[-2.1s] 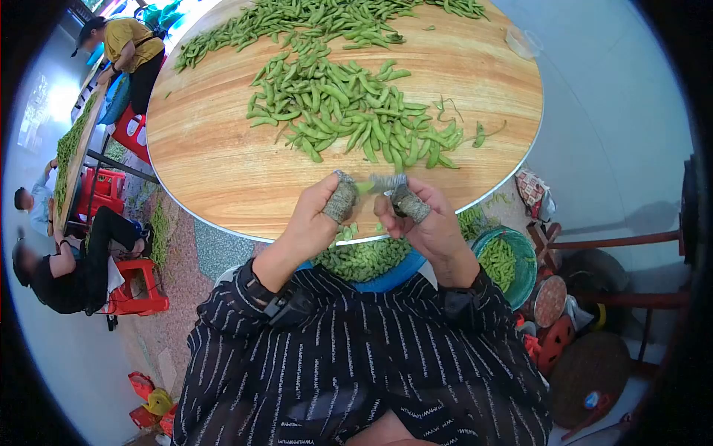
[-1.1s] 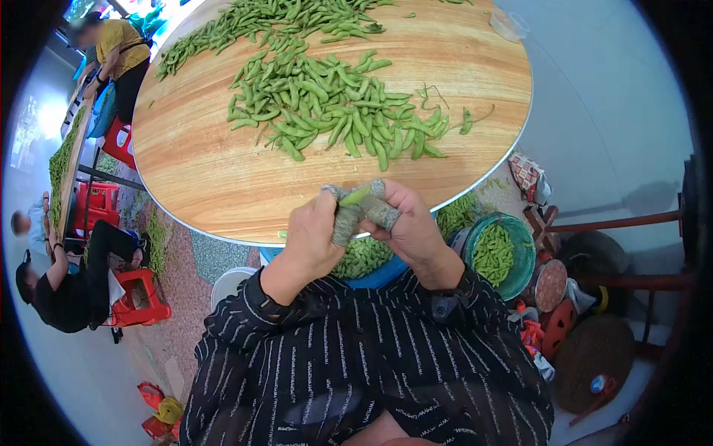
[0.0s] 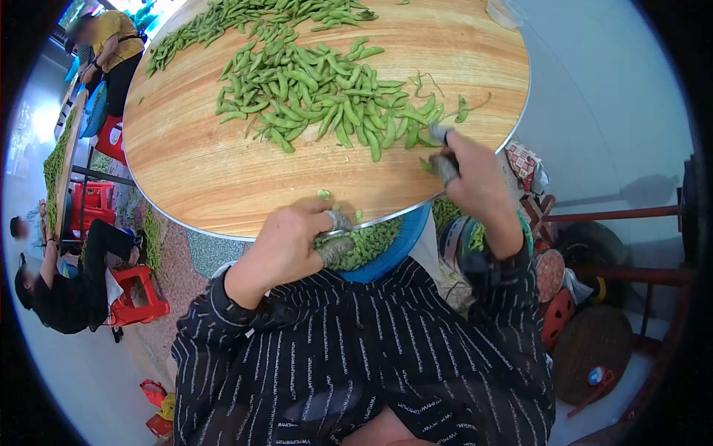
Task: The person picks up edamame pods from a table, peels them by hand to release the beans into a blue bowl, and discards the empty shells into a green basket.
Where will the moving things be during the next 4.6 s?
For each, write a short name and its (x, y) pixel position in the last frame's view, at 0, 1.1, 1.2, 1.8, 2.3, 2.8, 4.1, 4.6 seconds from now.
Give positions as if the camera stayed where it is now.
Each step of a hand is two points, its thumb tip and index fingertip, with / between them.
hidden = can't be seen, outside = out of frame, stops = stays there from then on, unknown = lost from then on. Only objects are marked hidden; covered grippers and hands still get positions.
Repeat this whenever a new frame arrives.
green edamame pod: hidden (353, 174) (344, 180) (483, 147) stops
green edamame pod: hidden hidden hidden hidden (355, 176) (352, 179) (327, 191) (318, 194)
small bunch of edamame pods: (427, 120) (452, 114) stops
left hand: (335, 236)/(344, 231) (340, 204)/(334, 177) (333, 206)/(330, 180) (373, 156)/(354, 150) (346, 195)/(332, 184) (336, 207)/(330, 192) (313, 214)/(311, 199) (312, 222)/(301, 208)
right hand: (439, 160)/(433, 145) (370, 184)/(361, 189) (360, 191)/(349, 195) (441, 164)/(435, 146) (370, 186)/(357, 183) (360, 189)/(352, 191) (341, 209)/(326, 195) (321, 209)/(314, 203)

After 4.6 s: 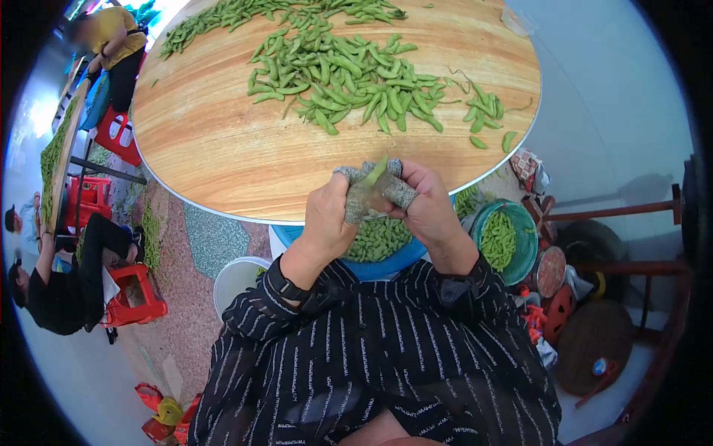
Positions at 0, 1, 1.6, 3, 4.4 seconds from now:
green edamame pod: (377, 172) (383, 165) (392, 165) (381, 168) (391, 166)
left hand: (365, 201)/(355, 187) (367, 177)/(367, 175) (386, 185)/(378, 172) (379, 170)/(381, 166) (387, 191)/(365, 188)
right hand: (383, 185)/(375, 179) (397, 172)/(381, 158) (415, 173)/(403, 171) (400, 191)/(396, 181) (408, 181)/(396, 176)

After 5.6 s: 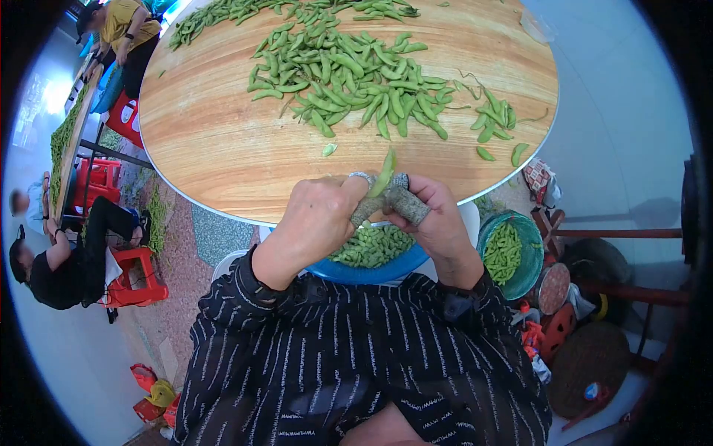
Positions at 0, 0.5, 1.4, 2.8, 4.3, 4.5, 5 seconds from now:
green edamame pod: (383, 175) (383, 178) (382, 170) (375, 192) (461, 141) stops
left hand: (369, 208)/(353, 197) (363, 209)/(352, 197) (366, 190)/(365, 183) (373, 199)/(370, 183) (332, 172)/(328, 140) (329, 208)/(323, 170) (330, 139)/(310, 136)
right hand: (388, 205)/(378, 193) (383, 201)/(375, 195) (388, 200)/(380, 183) (389, 195)/(383, 179) (364, 176)/(359, 157) (358, 209)/(349, 191) (388, 234)/(383, 218)

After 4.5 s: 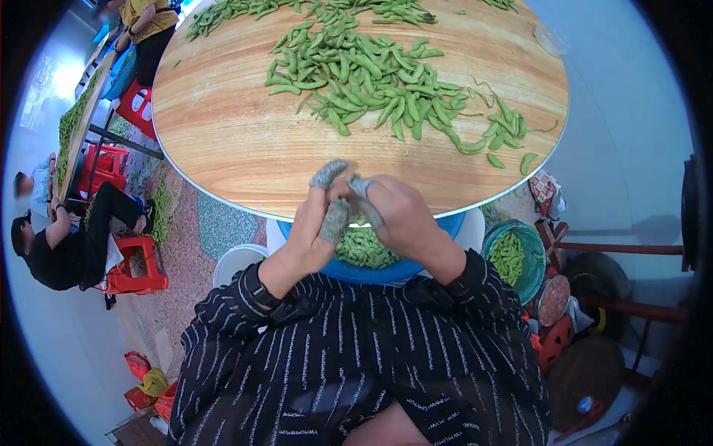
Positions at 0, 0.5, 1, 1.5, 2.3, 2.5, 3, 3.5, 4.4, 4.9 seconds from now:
green edamame pod: (338, 124) (341, 124) (321, 108) (376, 166) (388, 176) (386, 180) (395, 183) (389, 200) (370, 207) (339, 192)
left hand: (344, 204)/(339, 167) (346, 137)/(327, 133) (317, 122)/(302, 121) (360, 176)/(365, 182) (374, 205)/(378, 187) (372, 204)/(370, 181) (377, 195)/(375, 192) (385, 209)/(379, 192) (368, 202)/(371, 202) (347, 187)/(360, 183)
right hand: (371, 207)/(363, 188) (399, 233)/(395, 217) (392, 212)/(391, 194) (395, 196)/(383, 184) (388, 195)/(383, 187) (392, 195)/(385, 188) (393, 201)/(387, 187) (389, 218)/(384, 208) (375, 217)/(371, 203) (371, 218)/(362, 201)

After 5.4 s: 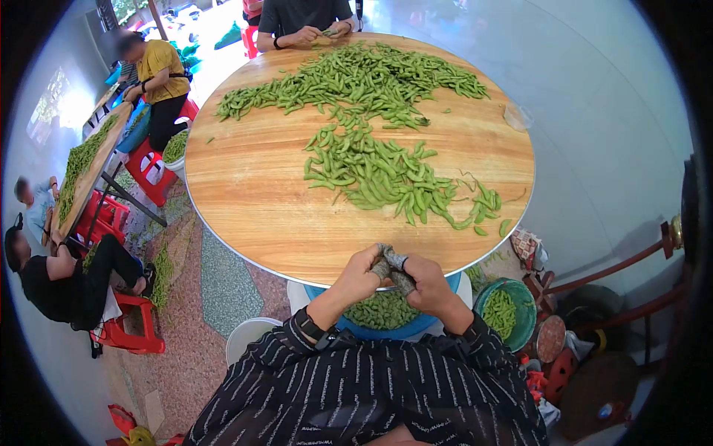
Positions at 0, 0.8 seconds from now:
green edamame pod: (401, 258) (421, 260)
left hand: (390, 259)/(395, 256) (398, 272)/(401, 264)
right hand: (399, 278)/(394, 266) (429, 259)/(427, 253)

